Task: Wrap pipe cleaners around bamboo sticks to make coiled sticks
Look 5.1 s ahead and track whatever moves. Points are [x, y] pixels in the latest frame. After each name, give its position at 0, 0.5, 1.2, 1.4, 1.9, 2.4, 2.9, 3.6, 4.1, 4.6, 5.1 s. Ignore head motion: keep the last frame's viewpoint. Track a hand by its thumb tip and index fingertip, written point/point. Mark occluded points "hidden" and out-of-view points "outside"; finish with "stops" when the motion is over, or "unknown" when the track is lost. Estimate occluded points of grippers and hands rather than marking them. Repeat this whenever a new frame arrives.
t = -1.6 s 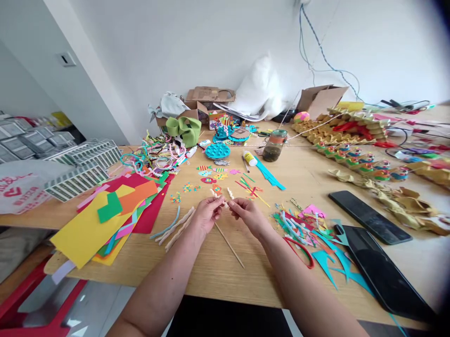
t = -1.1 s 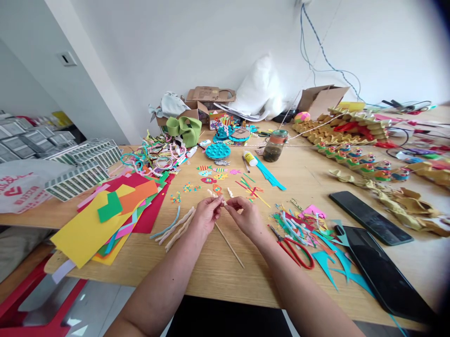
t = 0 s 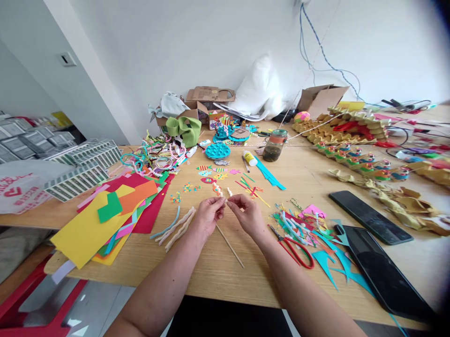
coiled cream pipe cleaner: [226, 198] [226, 197] [226, 196] [226, 196] [226, 197] [226, 197] [226, 197] [226, 196] [226, 195] [231, 196] [236, 201]
left hand: [227, 199]/[225, 202] [229, 200]/[226, 206] [228, 199]/[225, 203] [228, 199]/[227, 203] [228, 198]/[228, 202] [228, 199]/[227, 203] [227, 200]/[226, 202] [226, 197]/[226, 200] [227, 198]/[228, 200] [231, 202]/[230, 204] [239, 210]/[240, 213]
right hand: [229, 202]/[228, 203] [230, 204]/[228, 207] [231, 199]/[231, 204] [230, 200]/[229, 209] [227, 203]/[229, 211] [227, 204]/[228, 213] [226, 204]/[227, 213] [225, 208]/[224, 206] [226, 206]/[225, 207] [238, 195]/[234, 194] [242, 195]/[239, 197]

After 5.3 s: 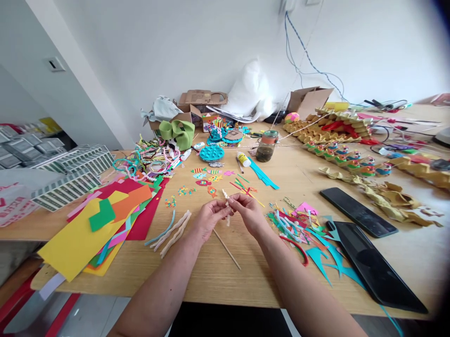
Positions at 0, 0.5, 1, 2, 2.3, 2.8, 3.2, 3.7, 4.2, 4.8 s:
left hand: [232, 208]/[230, 208] [231, 210]/[232, 214] [231, 209]/[231, 211] [232, 210]/[232, 214] stops
right hand: [230, 199]/[229, 203] [230, 200]/[230, 203] [228, 201]/[231, 207] stops

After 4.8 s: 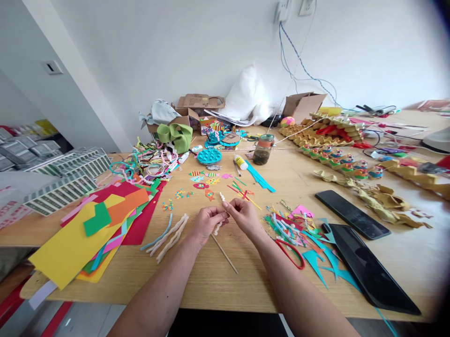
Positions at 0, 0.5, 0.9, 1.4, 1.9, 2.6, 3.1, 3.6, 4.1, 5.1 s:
left hand: [229, 213]/[230, 218] [229, 213]/[229, 218] [225, 210]/[226, 211] [220, 205]/[221, 204] [217, 203]/[218, 204] [217, 204]/[216, 207] [220, 206]/[220, 208] stops
right hand: [223, 203]/[229, 213] [223, 203]/[230, 214] [226, 200]/[228, 212] [217, 211]/[214, 213] [217, 214]/[220, 219] [215, 212]/[217, 213] [218, 211]/[219, 215] stops

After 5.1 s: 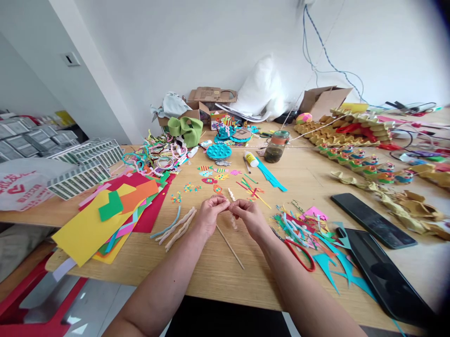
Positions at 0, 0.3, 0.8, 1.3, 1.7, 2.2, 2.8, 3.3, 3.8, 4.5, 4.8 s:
left hand: [230, 203]/[229, 204] [231, 204]/[228, 206] [233, 202]/[233, 204] [239, 211]/[235, 213] [230, 201]/[231, 200] [224, 196]/[224, 193] [223, 198]/[222, 195] stops
right hand: [229, 207]/[231, 211] [228, 208]/[230, 212] [235, 200]/[235, 204] [238, 198]/[239, 201] [239, 195]/[234, 199] [238, 197]/[238, 203] [242, 203]/[241, 207] [244, 202]/[243, 208] [243, 206]/[241, 205] [234, 201]/[232, 201] [232, 204]/[228, 208]

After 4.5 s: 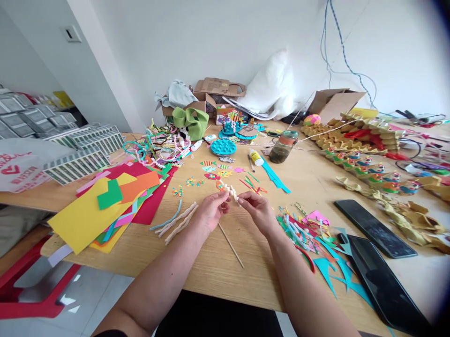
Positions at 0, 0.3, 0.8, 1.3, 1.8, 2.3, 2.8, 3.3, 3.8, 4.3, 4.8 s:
coiled cream pipe cleaner: [231, 193] [229, 196] [229, 197] [229, 199] [229, 199] [233, 204] [237, 207] [236, 208] [235, 207] [236, 207] [233, 198]
left hand: [229, 194]/[230, 194] [229, 195]/[228, 195] [231, 194]/[228, 196] [230, 194]/[225, 200] [229, 193]/[226, 199] [236, 202]/[238, 203] [243, 211]/[241, 217] [242, 210]/[240, 217] [241, 209]/[239, 216] [241, 211]/[239, 220] [229, 194]/[231, 192]
right hand: [239, 199]/[236, 199] [236, 201]/[231, 205] [231, 207]/[230, 212] [230, 209]/[231, 214] [230, 209]/[233, 214] [241, 198]/[236, 200] [236, 203]/[240, 209] [237, 203]/[239, 210] [236, 200]/[240, 210] [235, 200]/[240, 211] [227, 209]/[228, 215]

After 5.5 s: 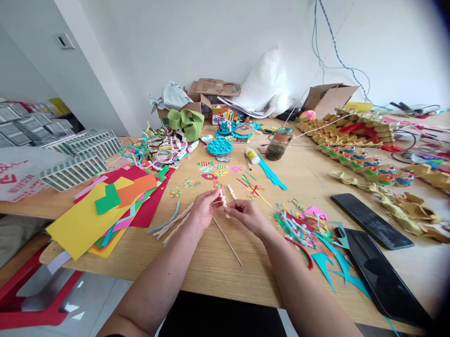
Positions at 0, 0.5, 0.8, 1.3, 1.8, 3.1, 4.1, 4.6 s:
wavy cream pipe cleaner: [175, 220] [175, 220] [175, 220] [175, 220] [175, 220] [175, 220] [168, 218] [159, 215]
left hand: [222, 191]/[222, 191] [211, 188]/[210, 185] [212, 190]/[211, 186] [211, 189]/[209, 184] [184, 184]/[185, 178] [155, 233]/[159, 235] [160, 233]/[160, 234] [152, 220]/[152, 218]
right hand: [225, 208]/[227, 216] [242, 198]/[242, 203] [241, 196]/[241, 200] [243, 195]/[243, 200] [224, 201]/[226, 207] [219, 225]/[225, 231] [220, 225]/[223, 229] [220, 221]/[223, 227]

